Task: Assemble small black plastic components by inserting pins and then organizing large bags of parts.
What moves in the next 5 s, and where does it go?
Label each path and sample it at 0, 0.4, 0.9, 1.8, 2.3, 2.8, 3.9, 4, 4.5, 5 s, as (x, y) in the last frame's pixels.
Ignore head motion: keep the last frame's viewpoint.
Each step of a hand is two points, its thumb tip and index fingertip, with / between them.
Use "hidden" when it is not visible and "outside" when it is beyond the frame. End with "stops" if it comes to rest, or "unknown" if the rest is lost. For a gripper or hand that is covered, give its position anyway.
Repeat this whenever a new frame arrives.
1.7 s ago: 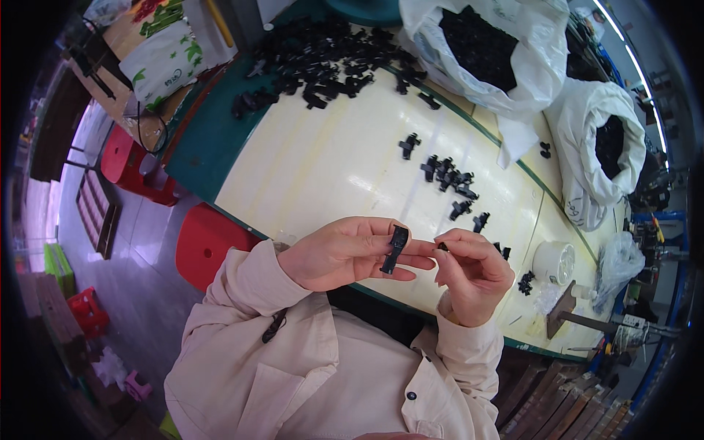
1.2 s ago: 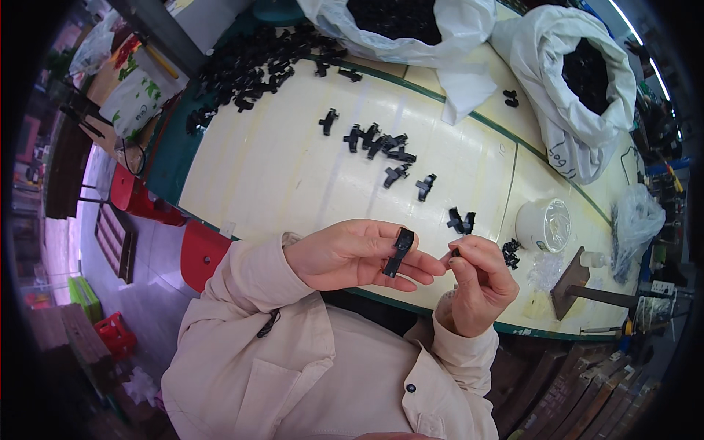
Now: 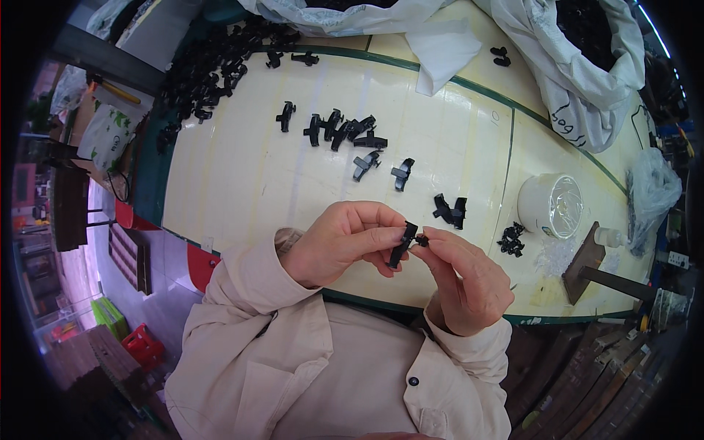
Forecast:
black plastic clip: (403, 245) (402, 244) (402, 244) (408, 251) (394, 223) (208, 138) hidden hidden hidden hidden
bunch of black plastic clips: (347, 134) (347, 134) (347, 134) (347, 134) (347, 134) (347, 134) (347, 134) (347, 134) (368, 141) (330, 101)
left hand: (397, 231)/(408, 234) (399, 231)/(408, 233) (398, 232)/(406, 234) (406, 243)/(412, 239) (383, 221)/(382, 210) (201, 136)/(203, 134) (381, 192)/(374, 153) (379, 199)/(389, 126) (356, 204)/(396, 130) (344, 123)/(349, 98)
right hand: (422, 249)/(436, 240) (421, 249)/(433, 242) (433, 256)/(431, 242) (417, 258)/(436, 242) (423, 241)/(439, 221) (426, 248)/(428, 240) (424, 259)/(430, 252) (417, 261)/(424, 254) (412, 251)/(419, 242) (415, 254)/(418, 247)

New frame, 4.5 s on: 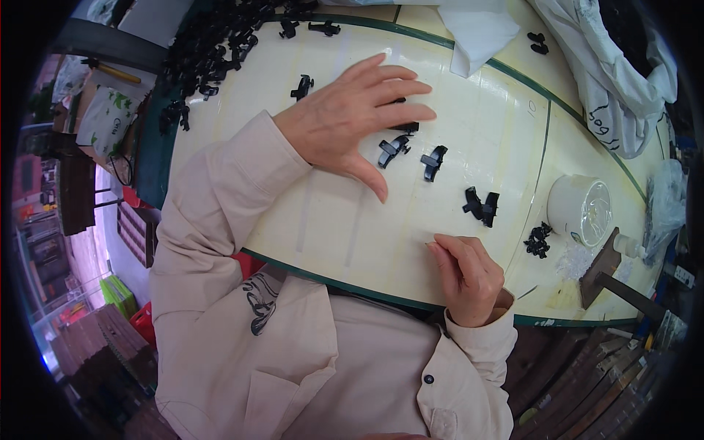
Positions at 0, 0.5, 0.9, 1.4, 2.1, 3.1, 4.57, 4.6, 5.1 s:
bunch of black plastic clips: (394, 124) (349, 76) (262, 49) (233, 66) hidden hidden hidden hidden hidden
black plastic clip: (433, 163) (433, 163) (433, 163) (433, 163) (433, 163) (443, 177) (441, 189) stops
left hand: (378, 195)/(427, 114) (365, 101)/(372, 74) (283, 70)/(285, 39) (250, 89)/(243, 59) (204, 123)/(196, 90) (434, 189)/(437, 155) (531, 59)/(525, 44) (529, 58)/(523, 43) (612, 46)/(600, 24)
right hand: (436, 248)/(444, 239) (438, 250)/(442, 244) (436, 249)/(440, 242) (441, 241)/(444, 236) (436, 249)/(440, 243) (536, 264)/(547, 255) (580, 0)/(599, 3) (580, 0)/(598, 2) (581, 12)/(602, 18)

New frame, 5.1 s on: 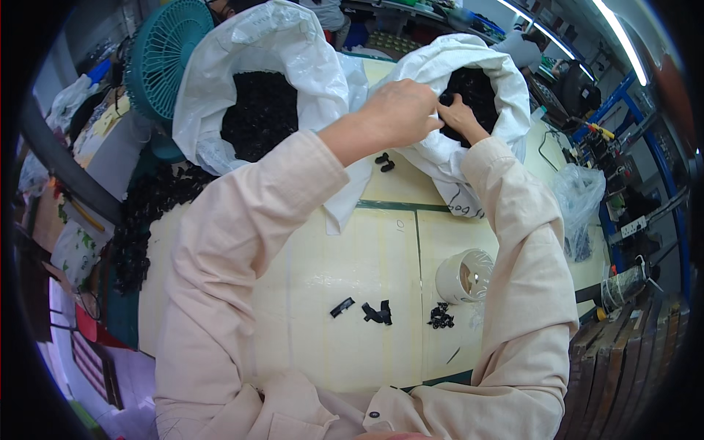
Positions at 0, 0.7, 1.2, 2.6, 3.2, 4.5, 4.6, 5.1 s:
handful of black plastic parts: hidden hidden hidden (357, 228) (356, 299) (351, 308) stops
translucent white plastic bag of parts: (264, 97) (264, 97) (264, 97) (264, 97) (264, 97) (256, 102) (261, 99) (266, 82)
left hand: (454, 139)/(444, 125) (481, 146)/(473, 112) (457, 155)/(458, 98) (373, 279)/(352, 209) (354, 335)/(342, 258) (237, 135)/(197, 140) (236, 132)/(214, 132) (298, 128)/(299, 111)
right hand: (442, 108)/(465, 98) (452, 103)/(455, 108) (457, 98)/(467, 108) (356, 210)/(367, 219) (349, 293)/(360, 262) (316, 87)/(355, 69) (319, 76)/(348, 71) (251, 93)/(317, 58)

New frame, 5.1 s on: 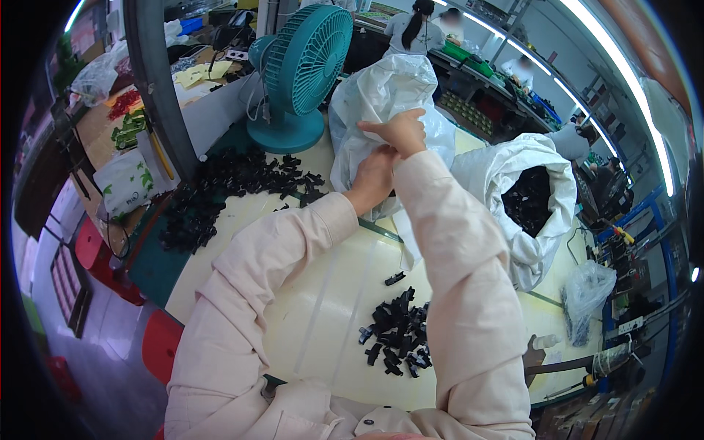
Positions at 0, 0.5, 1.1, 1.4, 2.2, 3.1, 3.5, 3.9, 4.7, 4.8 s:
translucent white plastic bag of parts: (387, 123) (395, 124) (441, 102) (540, 141) (611, 184) (613, 201) (595, 224) (576, 242) (576, 224) (576, 224)
white woven sack of parts with handwriting: (523, 203) (523, 203) (523, 203) (523, 203) (516, 204) (506, 182) (489, 173) (489, 188) (506, 196) (500, 194)
left hand: (394, 170)/(399, 156) (347, 146)/(336, 158) (361, 92)/(412, 89) (428, 47)/(511, 68) (504, 179)/(492, 141) (470, 109)/(466, 109) (447, 99)/(449, 98) (468, 141)/(457, 133) (461, 140)/(456, 141) (455, 136)/(445, 138)
right hand: (360, 123)/(419, 114) (413, 99)/(432, 105) (494, 22)/(497, 31) (575, 53)/(574, 52) (652, 128)/(661, 130) (659, 166)/(666, 176) (627, 204)/(636, 209) (595, 224)/(609, 235) (534, 207)/(555, 215) (533, 202)/(549, 210)

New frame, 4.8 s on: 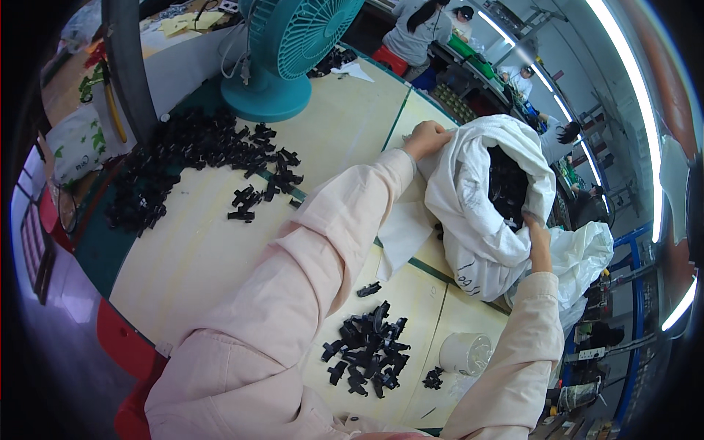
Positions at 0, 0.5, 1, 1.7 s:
white woven sack of parts with handwriting: (489, 203) (471, 178) (472, 186) (497, 207)
left hand: (457, 133)/(443, 132) (421, 112)/(400, 120) (416, 102)/(412, 116) (478, 93)/(478, 104)
right hand: (522, 218)/(535, 229) (520, 185)/(520, 196) (522, 225)/(526, 225) (525, 237)/(526, 236)

